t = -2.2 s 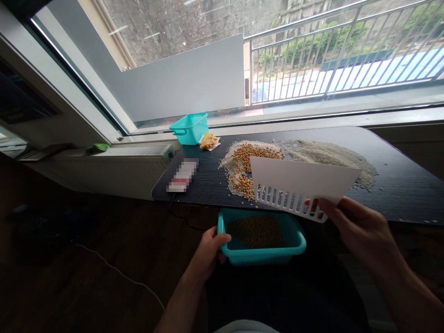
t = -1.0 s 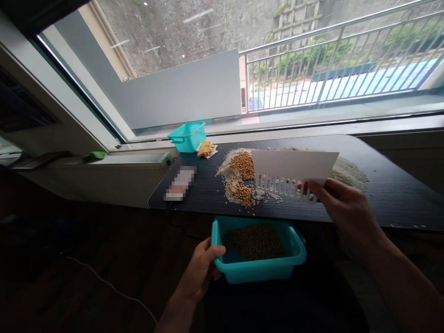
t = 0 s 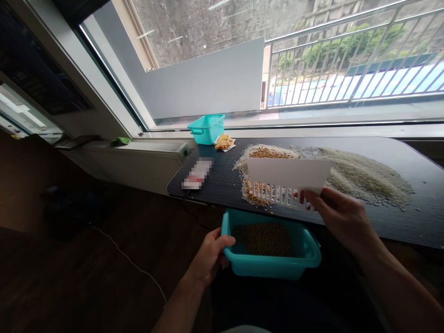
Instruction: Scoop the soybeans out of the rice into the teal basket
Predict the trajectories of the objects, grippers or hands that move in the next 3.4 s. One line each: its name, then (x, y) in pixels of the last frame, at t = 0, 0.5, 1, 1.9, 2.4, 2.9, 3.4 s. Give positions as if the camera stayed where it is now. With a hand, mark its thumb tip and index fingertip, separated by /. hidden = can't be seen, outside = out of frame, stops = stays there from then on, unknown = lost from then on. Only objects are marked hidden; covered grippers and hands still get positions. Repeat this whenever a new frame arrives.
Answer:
white slotted plastic scraper: (287, 181) (274, 181) (275, 182) (276, 184) (274, 186) (273, 176) (275, 179)
teal basket with green beans: (271, 244) (259, 240) stops
left hand: (235, 237)/(230, 239) (228, 234)/(221, 237) stops
right hand: (306, 191)/(302, 195) (293, 190)/(289, 193) (293, 194)/(291, 200) (295, 197)/(292, 201) (292, 198)/(291, 203) (289, 188)/(285, 192) (292, 188)/(289, 191)

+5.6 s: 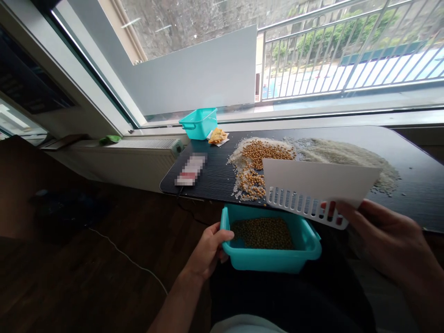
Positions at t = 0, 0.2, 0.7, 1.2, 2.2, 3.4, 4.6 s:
white slotted plastic scraper: (316, 189) (310, 186) (297, 182) (289, 178) (284, 184) (291, 178) (352, 171)
teal basket with green beans: (270, 239) (268, 238) (266, 237) (264, 236) (262, 235) (261, 234) (275, 240)
right hand: (332, 206)/(327, 198) (330, 202)/(326, 195) (316, 194)/(312, 189) (305, 188)/(301, 187) (303, 193)/(299, 188) (304, 189)/(300, 188) (364, 190)/(358, 190)

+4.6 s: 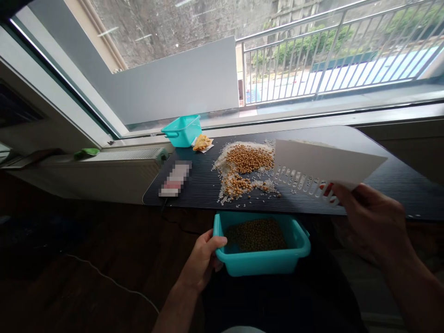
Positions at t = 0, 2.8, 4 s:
white slotted plastic scraper: (323, 169) (277, 194) hidden
teal basket with green beans: (261, 242) (271, 245) (289, 247)
left hand: (226, 237)/(222, 241) (238, 235)/(233, 238) (251, 235)/(245, 238)
right hand: (333, 186)/(329, 186) (294, 211)/(291, 205) unknown

